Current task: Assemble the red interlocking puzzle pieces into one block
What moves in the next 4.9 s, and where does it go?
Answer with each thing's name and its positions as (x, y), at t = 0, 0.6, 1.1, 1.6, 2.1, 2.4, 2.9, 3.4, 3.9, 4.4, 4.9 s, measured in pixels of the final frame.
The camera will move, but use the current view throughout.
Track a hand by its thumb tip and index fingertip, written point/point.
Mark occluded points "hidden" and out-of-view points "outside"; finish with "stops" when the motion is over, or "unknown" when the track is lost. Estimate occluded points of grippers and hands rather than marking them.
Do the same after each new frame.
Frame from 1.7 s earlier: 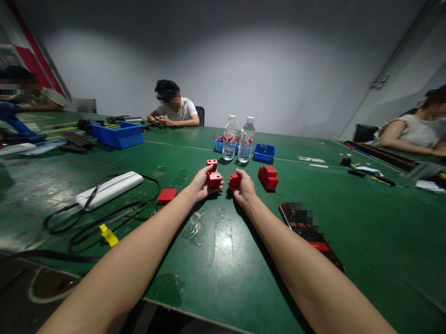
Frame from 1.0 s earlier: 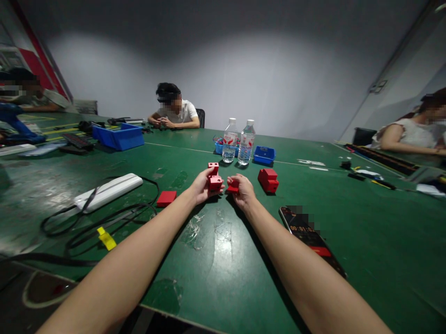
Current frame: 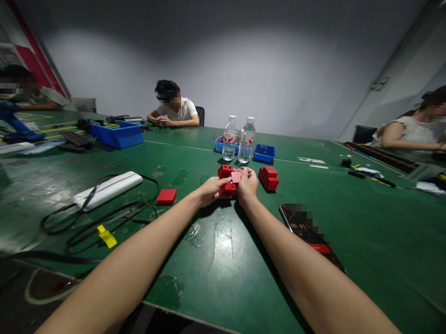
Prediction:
large red notched puzzle block: (226, 182) (217, 179) (217, 179) (222, 179) (218, 172) (215, 170) (209, 171) (217, 180) (214, 179) stops
flat red puzzle piece: (236, 176) (232, 175) (230, 174) (230, 175) (231, 176) (226, 177) (223, 176) (225, 178) (223, 173) stops
left hand: (231, 179)/(235, 180) (216, 168)/(222, 172) (212, 164)/(226, 170) (220, 165)/(230, 173) (223, 173)/(219, 173) (215, 170)/(214, 173) (208, 166)/(214, 172) (222, 168)/(224, 179) (220, 166)/(221, 181) (220, 168)/(220, 182) (220, 168)/(222, 177)
right hand: (244, 169)/(242, 169) (226, 172)/(229, 169) (236, 167)/(234, 166) (235, 168)/(233, 166) (226, 175)/(228, 172) (220, 181)/(222, 172) (225, 181)/(221, 173) (228, 183)/(222, 171) (221, 179)/(221, 164) (220, 181)/(217, 166) (222, 182)/(217, 169)

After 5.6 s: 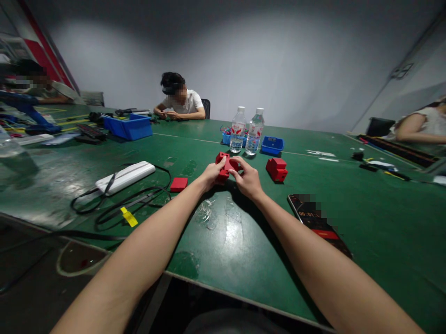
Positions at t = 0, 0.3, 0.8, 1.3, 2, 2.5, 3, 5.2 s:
left hand: (227, 156)/(230, 168) (229, 155)/(231, 165) (226, 152)/(230, 167) (233, 160)/(231, 165) (234, 164)/(230, 167) (234, 159)/(237, 168) (234, 160)/(236, 170) unknown
right hand: (230, 170)/(227, 161) (232, 171)/(230, 159) (230, 169)/(232, 156) (232, 172)/(232, 155) (227, 176)/(231, 152) (228, 168)/(232, 153) (226, 169)/(228, 155) (223, 173)/(221, 162)

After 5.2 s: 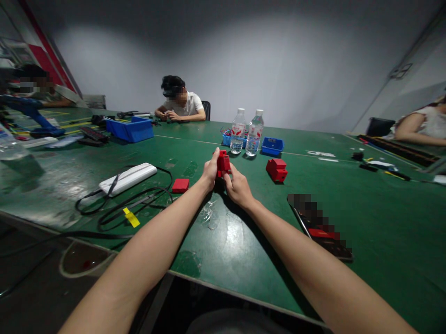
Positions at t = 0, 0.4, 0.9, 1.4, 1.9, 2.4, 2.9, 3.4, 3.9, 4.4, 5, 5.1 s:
large red notched puzzle block: (223, 164) (195, 157) (196, 155) (208, 157) (207, 155) (205, 152) (204, 155) (209, 161) (212, 164) (207, 161) stops
flat red square puzzle piece: (180, 186) (180, 186) (180, 186) (180, 186) (180, 186) (206, 176) (223, 169) (232, 162) (233, 162) (227, 158) (219, 158) (217, 158)
right hand: (224, 174)/(222, 163) (204, 201)/(198, 185) (199, 204)/(195, 193) (193, 199)/(183, 188) (190, 200)/(179, 190) unknown

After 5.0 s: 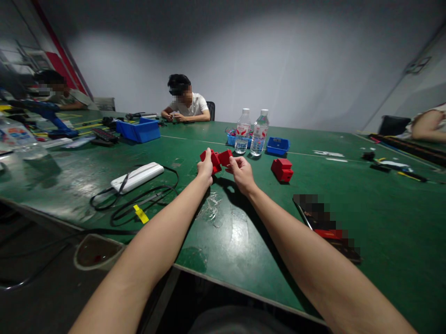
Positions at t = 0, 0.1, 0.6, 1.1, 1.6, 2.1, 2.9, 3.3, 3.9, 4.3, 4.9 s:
large red notched puzzle block: (213, 161) (213, 161) (217, 163) (218, 163) (220, 165) (221, 166) (220, 167) (223, 169) stops
flat red square puzzle piece: (225, 158) (223, 158) (225, 161) (225, 161) (231, 163) (236, 163) (229, 166) (231, 167) (234, 166) stops
left hand: (210, 147)/(216, 156) (210, 147)/(215, 156) (216, 147)/(219, 160) (215, 148)/(218, 161) (224, 150)/(221, 160) (227, 151)/(222, 162) (224, 150)/(221, 160) (226, 151)/(225, 162) stops
right hand: (230, 157)/(231, 162) (226, 159)/(229, 161) (224, 169)/(226, 161) (222, 166)/(225, 161) (233, 157)/(231, 163) (246, 155)/(240, 167) (234, 157)/(233, 167) stops

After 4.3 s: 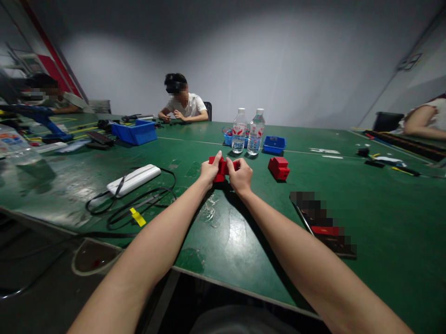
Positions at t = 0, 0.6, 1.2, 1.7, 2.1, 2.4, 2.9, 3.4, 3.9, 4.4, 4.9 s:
left hand: (224, 152)/(221, 163) (225, 153)/(221, 165) (217, 150)/(219, 164) (222, 150)/(225, 160) (218, 148)/(223, 160) (219, 150)/(220, 161) (219, 150)/(221, 161) (217, 150)/(221, 162) (204, 152)/(212, 158) (204, 158)/(213, 157) (205, 153)/(214, 156)
right hand: (228, 158)/(232, 167) (228, 158)/(231, 167) (226, 163)/(227, 158) (233, 157)/(231, 157) (232, 158)/(229, 159) (231, 158)/(229, 161) (231, 158)/(229, 161) (229, 160)/(227, 162) (237, 158)/(234, 163) stops

